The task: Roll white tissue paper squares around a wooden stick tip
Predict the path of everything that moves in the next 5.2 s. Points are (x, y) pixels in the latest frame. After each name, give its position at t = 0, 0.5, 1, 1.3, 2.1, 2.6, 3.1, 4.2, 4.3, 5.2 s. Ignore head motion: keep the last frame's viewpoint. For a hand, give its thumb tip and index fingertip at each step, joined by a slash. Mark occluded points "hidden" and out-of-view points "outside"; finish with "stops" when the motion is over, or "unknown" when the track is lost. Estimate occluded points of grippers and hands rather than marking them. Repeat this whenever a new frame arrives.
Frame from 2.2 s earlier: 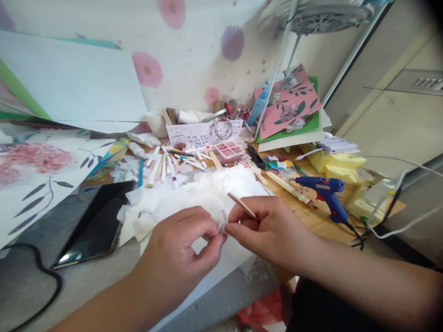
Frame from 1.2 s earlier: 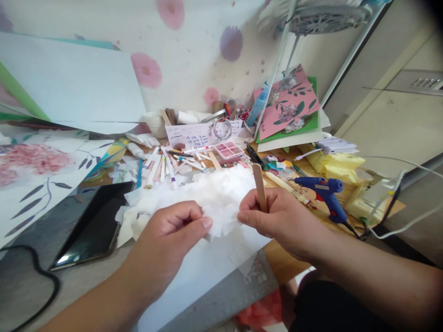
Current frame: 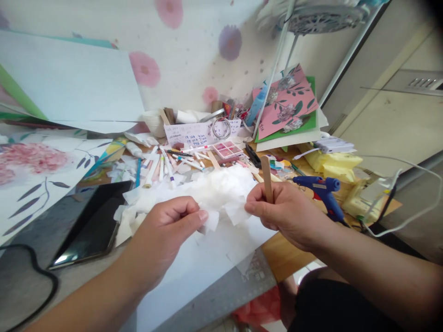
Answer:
flat wooden craft stick: (268, 183) (255, 169) (286, 270) (310, 205) (280, 202) (280, 205) (277, 201) (275, 184) (277, 183) (268, 190)
small stack of white tissue squares: (211, 219) (211, 215) (216, 220) (217, 225) (215, 227) (217, 231) (214, 230) (215, 219) (217, 222) (224, 236)
thin white tissue square: (237, 213) (234, 192) hidden hidden hidden hidden hidden hidden hidden hidden
left hand: (205, 213)/(198, 231) (207, 211)/(201, 228) (210, 225)/(215, 224) (216, 234)/(218, 223) (220, 235)/(216, 224) (217, 226)/(213, 232) (219, 227)/(214, 229) (209, 212)/(208, 213) (209, 214)/(212, 216) (213, 229)/(210, 241)
right hand: (242, 207)/(252, 211) (239, 186)/(241, 187) (273, 310)/(267, 297) (289, 240)/(269, 268) (240, 230)/(238, 230) (241, 233)/(239, 231) (233, 227)/(236, 229) (240, 202)/(243, 208) (243, 200)/(245, 206) (234, 218)/(238, 219)

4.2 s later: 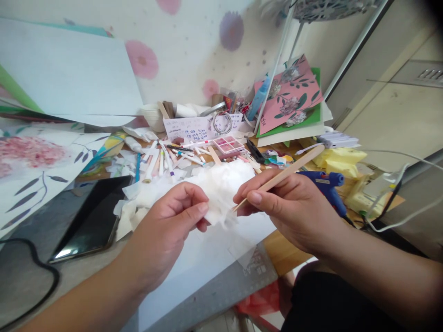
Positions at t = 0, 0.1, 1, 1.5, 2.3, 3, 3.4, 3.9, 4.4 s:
flat wooden craft stick: (280, 177) (281, 176) (271, 183) (270, 187) (280, 181) (291, 187) (263, 200) (263, 220) (286, 269)
small stack of white tissue squares: (216, 214) (218, 216) (225, 230) (229, 235) (224, 221) (218, 223) (220, 222) (223, 222) (220, 210)
thin white tissue square: hidden hidden hidden hidden hidden (256, 242) (235, 252) (239, 282) outside
left hand: (210, 206)/(209, 207) (210, 208)/(213, 210) (214, 223)/(211, 236) (227, 239)/(219, 244) (221, 223)/(210, 233) (213, 211)/(219, 232) (215, 214)/(223, 219) (209, 218)/(220, 219) (207, 214)/(214, 214)
right hand: (243, 195)/(245, 201) (245, 193)/(247, 200) (236, 212)/(240, 213) (234, 217)/(238, 217) (242, 206)/(245, 211) (269, 213)/(274, 218) (239, 234)/(235, 229) (243, 261)/(232, 255) outside

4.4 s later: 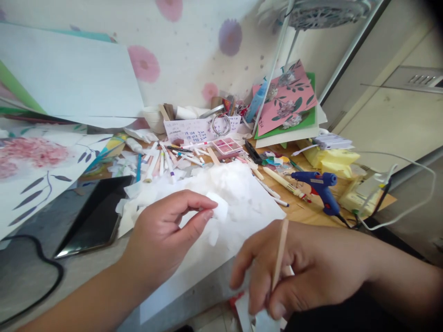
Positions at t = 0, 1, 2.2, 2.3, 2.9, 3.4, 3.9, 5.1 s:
flat wooden craft stick: (279, 260) (271, 243) (266, 182) (269, 177) (281, 185) (288, 190) (296, 195) (270, 191)
small stack of white tissue squares: (218, 207) (212, 204) (223, 242) (221, 240) (220, 240) (219, 241) (221, 233) (215, 220)
left hand: (206, 210)/(213, 211) (201, 208)/(203, 206) (227, 224)/(214, 239) (224, 222)/(219, 234) (223, 222)/(221, 231) (220, 222)/(220, 229) (223, 218)/(213, 224) (211, 212)/(207, 224)
right hand: (270, 320)/(249, 331) (270, 310)/(239, 298) (238, 204)/(234, 198) (243, 198)/(237, 191) (244, 218)/(238, 210) (241, 223)/(232, 222) (236, 227)/(231, 228) (230, 222)/(232, 224)

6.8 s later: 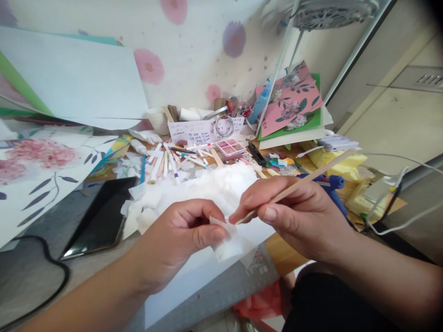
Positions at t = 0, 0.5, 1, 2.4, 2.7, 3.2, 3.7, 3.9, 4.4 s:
flat wooden craft stick: (294, 187) (298, 193) (297, 196) (289, 195) (282, 196) (303, 236) (287, 183) (281, 192) (304, 230)
small stack of white tissue squares: (226, 241) (227, 244) (227, 244) (225, 235) (224, 237) (223, 233) (222, 232) (227, 231) (226, 227)
left hand: (229, 229)/(220, 235) (232, 236)/(223, 242) (232, 234)/(221, 241) (225, 216)/(223, 235) (227, 217)/(224, 233) (225, 217)/(224, 230) (223, 214)/(219, 229) (228, 213)/(225, 229) (227, 207)/(231, 222)
right hand: (257, 217)/(247, 213) (255, 230)/(247, 224) (252, 232)/(244, 227) (238, 220)/(237, 226) (231, 221)/(230, 226) (233, 230)/(222, 234) (242, 203)/(241, 203) (236, 215)/(234, 214) (234, 224)/(221, 227)

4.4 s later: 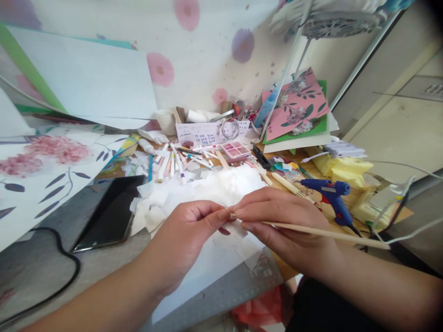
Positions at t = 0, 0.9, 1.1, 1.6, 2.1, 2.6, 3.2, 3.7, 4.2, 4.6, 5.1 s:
flat wooden craft stick: (315, 231) (308, 167) (303, 168) (305, 179) (314, 193) (349, 244) (328, 244) (337, 192) (319, 199) (306, 204) (289, 180)
small stack of white tissue squares: (234, 227) (216, 215) (206, 202) (230, 208) (232, 215) (232, 217) (231, 221) (231, 224) (230, 221) (240, 228) (228, 210)
left hand: (236, 207)/(239, 222) (219, 203)/(215, 216) (212, 192)/(207, 202) (221, 214)/(224, 203) (230, 220)/(223, 208) (234, 227)/(224, 211) (234, 226)/(226, 206) (230, 222)/(228, 214) (228, 215)/(228, 213) (231, 226)/(233, 223) (233, 215)/(227, 205)
right hand: (244, 224)/(233, 226) (271, 176)/(274, 176) (266, 176)/(267, 178) (261, 187)/(260, 184) (261, 211)/(258, 211) (262, 235)/(250, 232) (253, 227)/(243, 224) (277, 197)/(274, 197) unknown

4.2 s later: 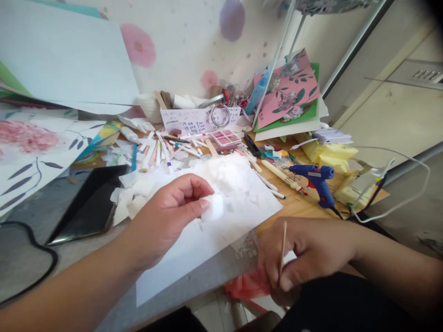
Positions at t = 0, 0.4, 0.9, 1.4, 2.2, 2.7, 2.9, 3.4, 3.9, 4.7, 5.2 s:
flat wooden craft stick: (299, 180) (286, 186) (269, 161) (280, 159) (289, 177) (281, 179) (282, 178) (282, 167) (283, 170) (286, 172) (288, 174)
small stack of white tissue squares: (213, 207) (223, 213) (209, 195) (216, 198) (211, 204) (211, 202) (211, 202) (212, 207) (214, 212) (216, 217) (216, 217)
left hand: (211, 201)/(211, 199) (214, 212)/(216, 209) (213, 200)/(208, 190) (216, 202)/(211, 194) (210, 199)/(211, 206) (206, 196)/(209, 201) (212, 197)/(215, 205) (215, 207)/(213, 216) (220, 210)/(215, 222) (222, 213)/(218, 227) (223, 215)/(217, 229)

